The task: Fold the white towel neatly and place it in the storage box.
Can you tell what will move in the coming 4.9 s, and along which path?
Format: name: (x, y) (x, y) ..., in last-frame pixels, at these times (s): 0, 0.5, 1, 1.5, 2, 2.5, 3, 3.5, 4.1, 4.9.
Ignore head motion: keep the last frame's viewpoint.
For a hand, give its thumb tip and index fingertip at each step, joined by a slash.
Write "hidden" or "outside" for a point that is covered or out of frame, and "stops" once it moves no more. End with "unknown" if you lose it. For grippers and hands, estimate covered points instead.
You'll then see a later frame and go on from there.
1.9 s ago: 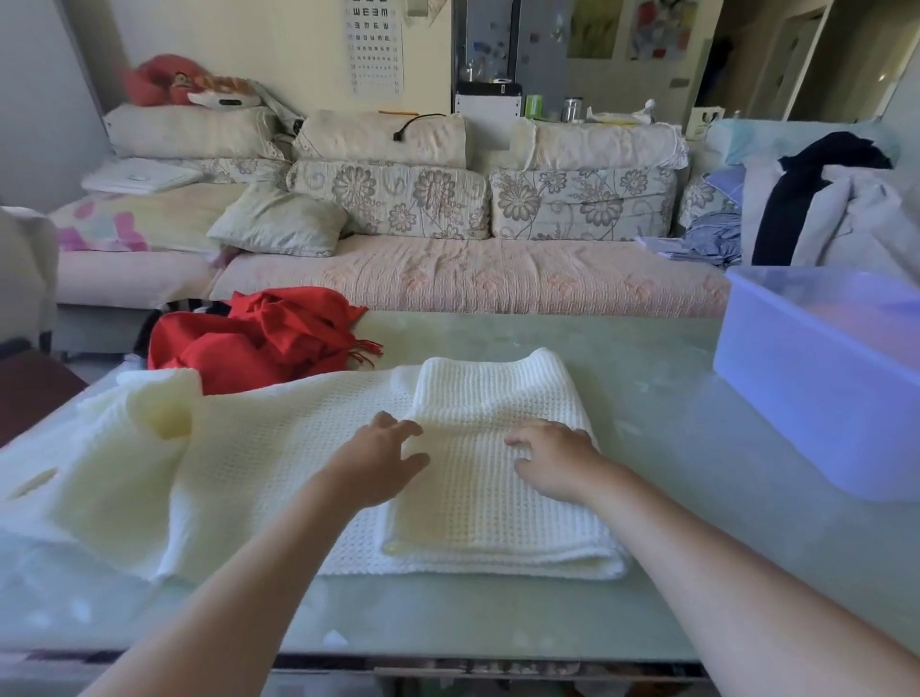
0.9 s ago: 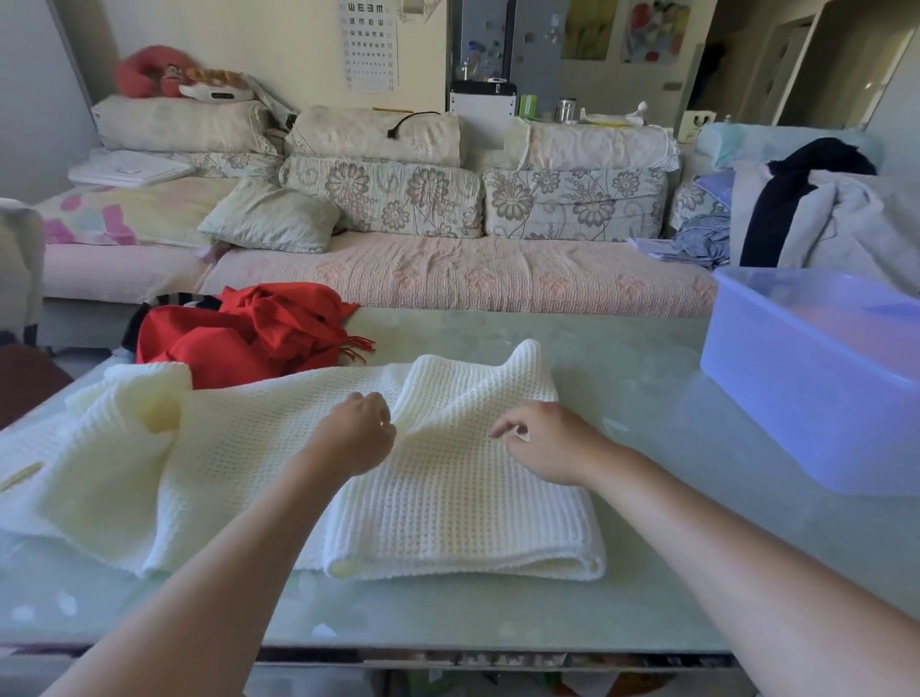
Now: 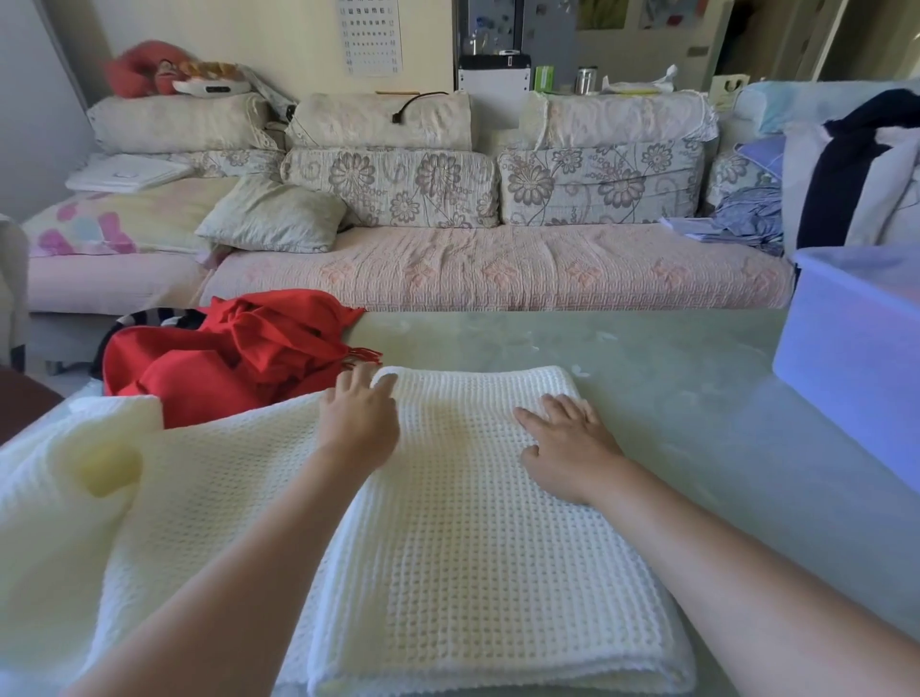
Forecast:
white knitted towel: (367, 517) (400, 526) (578, 503) (609, 499) (566, 518) (489, 517) (460, 502) (430, 551) (423, 533) (429, 558)
left hand: (390, 397)/(392, 368) (485, 484)/(471, 429) (664, 473)/(642, 418) (696, 500)/(659, 455) (618, 522)/(611, 458) (289, 521)/(344, 448) (229, 529)/(282, 464) (210, 597)/(237, 566) (205, 511)/(214, 437) (189, 599)/(239, 535)
right hand: (531, 441)/(519, 402) (555, 454)/(552, 414) (742, 458)/(734, 417) (686, 472)/(683, 429) (671, 502)/(658, 463) (365, 557)/(370, 483) (366, 503)/(324, 500) (318, 469)/(285, 483) (326, 460)/(297, 450) (316, 559)/(306, 524)

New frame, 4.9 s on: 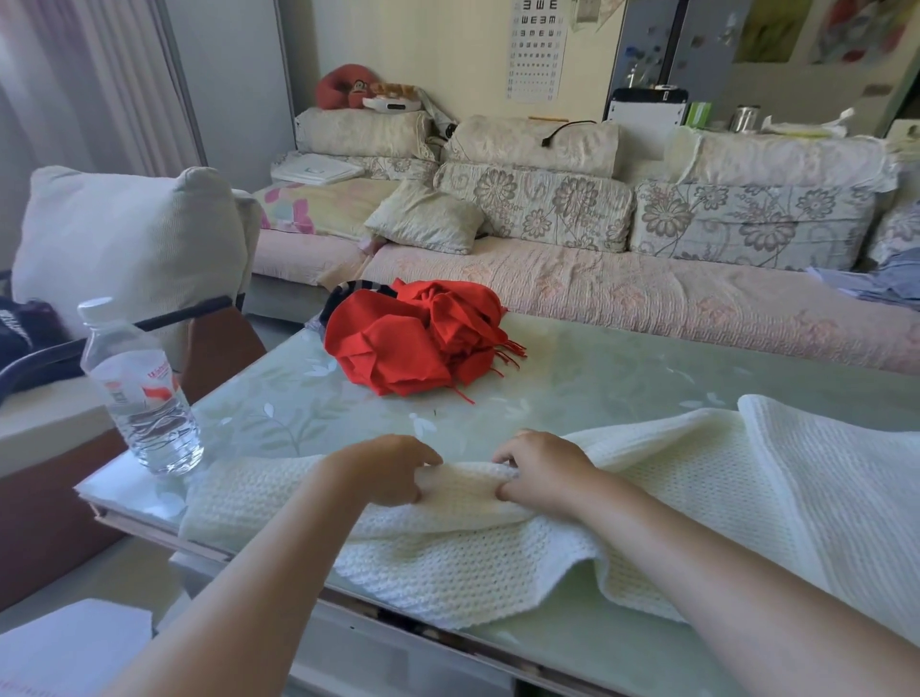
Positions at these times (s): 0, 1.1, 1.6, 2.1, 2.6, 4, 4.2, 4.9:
white knitted towel: (589, 510) (582, 484) (607, 496) (621, 502) (651, 511) (812, 526) (808, 530) (548, 487)
left hand: (413, 489)/(440, 457) (473, 477)/(456, 428) (532, 569)/(531, 454) (605, 525)/(586, 468) (820, 601)/(768, 503) outside outside (539, 439)/(584, 456)
right hand: (498, 488)/(487, 462) (497, 434)/(525, 412) (553, 496)/(567, 445) (615, 504)/(626, 463) (838, 522)/(837, 488) outside outside (701, 459)/(679, 442)

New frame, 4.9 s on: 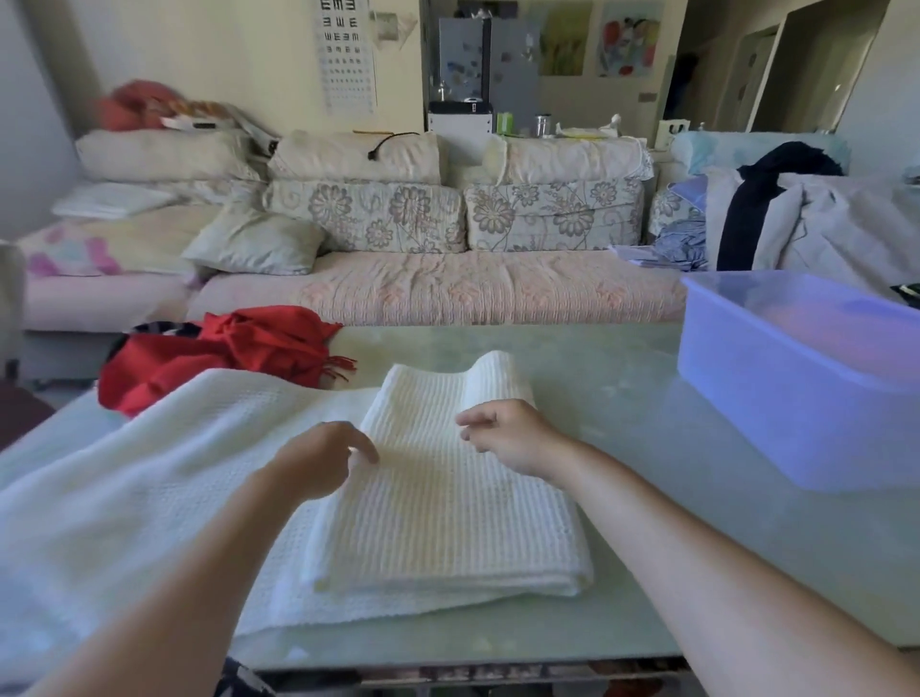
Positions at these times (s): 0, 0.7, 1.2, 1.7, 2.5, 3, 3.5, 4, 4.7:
white knitted towel: (345, 496) (327, 500) (346, 501) (347, 501) (406, 487) (518, 466) (541, 461) (529, 457) (541, 464)
left hand: (340, 450)/(381, 457) (328, 492)/(356, 459) (362, 417)/(353, 392) (341, 408)/(338, 382) (473, 458)/(447, 417) (592, 458)/(568, 415) (575, 478)/(548, 442) (556, 471)/(551, 449) (518, 429)/(520, 403)
right hand: (471, 433)/(456, 423) (490, 510)/(475, 459) (471, 429)/(458, 403) (467, 421)/(474, 394) (515, 446)/(515, 415) (645, 440)/(642, 411) (589, 445)/(570, 423) (573, 480)/(561, 441) (550, 463)/(539, 438)

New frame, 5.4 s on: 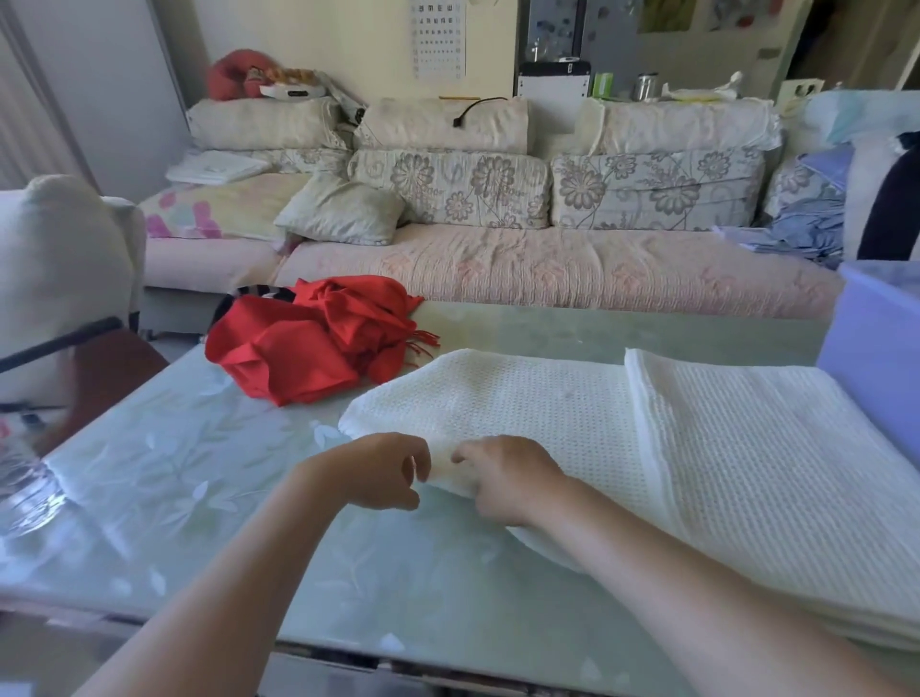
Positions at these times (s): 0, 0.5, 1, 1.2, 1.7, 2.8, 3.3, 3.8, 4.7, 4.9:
white knitted towel: (632, 467) (650, 462) (605, 469) (593, 463) (572, 465) (575, 464) (561, 457) (557, 455) (630, 467) (658, 471)
left hand: (412, 497)/(425, 478) (461, 444)/(471, 419) (368, 485)/(393, 492) (379, 422)/(400, 419) (384, 407)/(394, 386) (389, 395)/(430, 390) (378, 375)/(384, 325) (363, 440)/(342, 420) (496, 426)/(507, 414) (584, 436)/(592, 424)
right hand: (482, 485)/(452, 454) (506, 435)/(504, 445) (420, 472)/(429, 492) (439, 440)/(428, 435) (436, 377)/(413, 370) (445, 386)/(442, 385) (435, 325)/(426, 289) (418, 363)/(396, 362) (558, 341)/(545, 344) (628, 355)/(603, 357)

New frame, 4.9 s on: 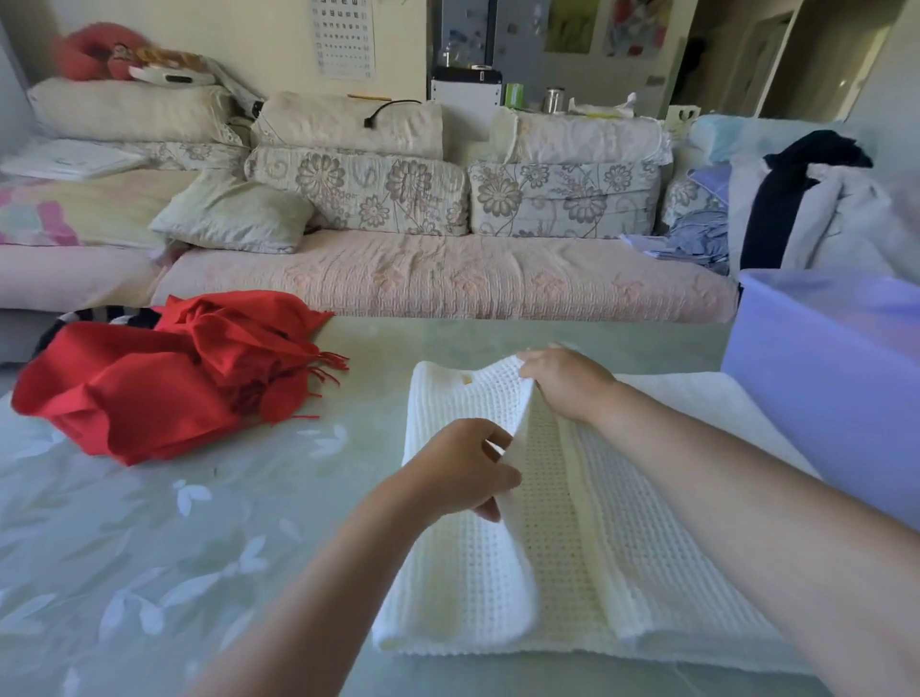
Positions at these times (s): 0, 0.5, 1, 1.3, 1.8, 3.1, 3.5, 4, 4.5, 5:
white knitted towel: (589, 503) (612, 505) (628, 519) (601, 520) (474, 532) (602, 535) (620, 521) (602, 527) (456, 473) (455, 480)
left hand: (509, 477)/(517, 461) (536, 553)/(528, 475) (492, 581)/(477, 492) (462, 605)/(437, 493) (325, 553)/(322, 516) (610, 394)/(605, 400) (740, 533)/(710, 528) (682, 621)/(639, 503) (434, 503)/(436, 464) (377, 507)/(414, 498)
right hand: (552, 373)/(527, 375) (530, 428)/(516, 423) (538, 565)/(512, 502) (498, 566)/(497, 493) (361, 453)/(343, 450) (633, 323)/(607, 326) (712, 437)/(664, 393) (655, 463)/(643, 426) (598, 496)/(560, 464) (632, 424)/(598, 405)

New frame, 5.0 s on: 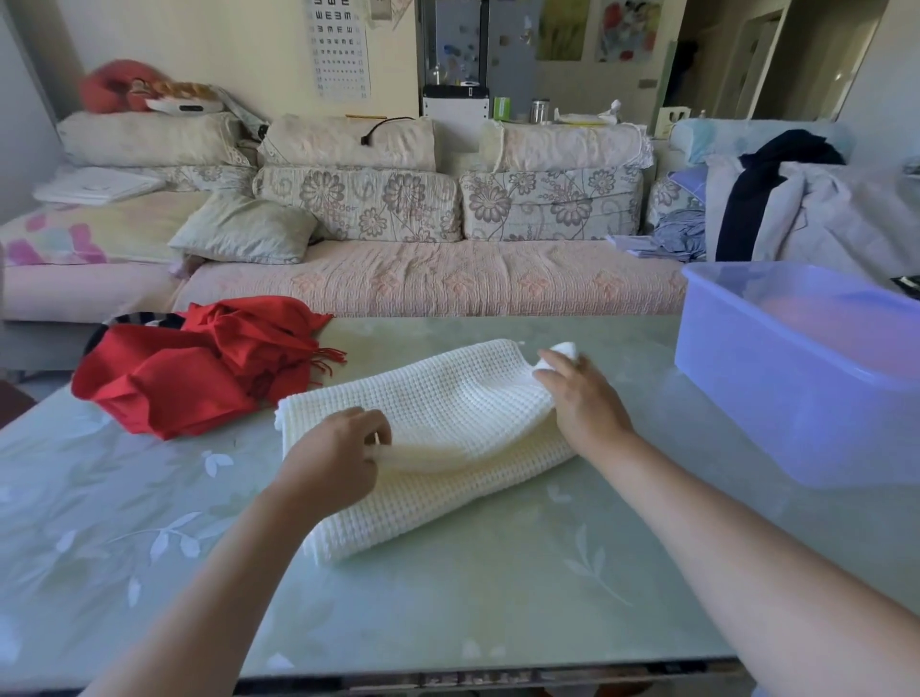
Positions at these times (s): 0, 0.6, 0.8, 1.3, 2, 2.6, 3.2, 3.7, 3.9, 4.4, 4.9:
white knitted towel: (424, 438) (431, 428) (433, 426) (449, 498) (469, 444) (468, 438) (481, 432) (478, 429) (475, 393) (440, 402) (438, 461)
left hand: (360, 457)/(388, 449) (401, 511)/(448, 458) (345, 468)/(386, 430) (454, 499)/(424, 454) (464, 499)/(453, 444) (403, 535)/(420, 466) (378, 422)/(384, 418) (421, 394)/(410, 395) (411, 366)/(391, 368) (414, 408)/(435, 354) (412, 428)/(415, 423)
right hand: (573, 393)/(547, 380) (553, 459)/(494, 425) (528, 475)/(500, 462) (491, 477)/(463, 451) (493, 445)/(504, 413) (549, 545)/(513, 474) (583, 422)/(576, 407) (553, 371)/(560, 362) (557, 333)/(569, 313) (472, 410)/(478, 391) (486, 440)/(459, 433)

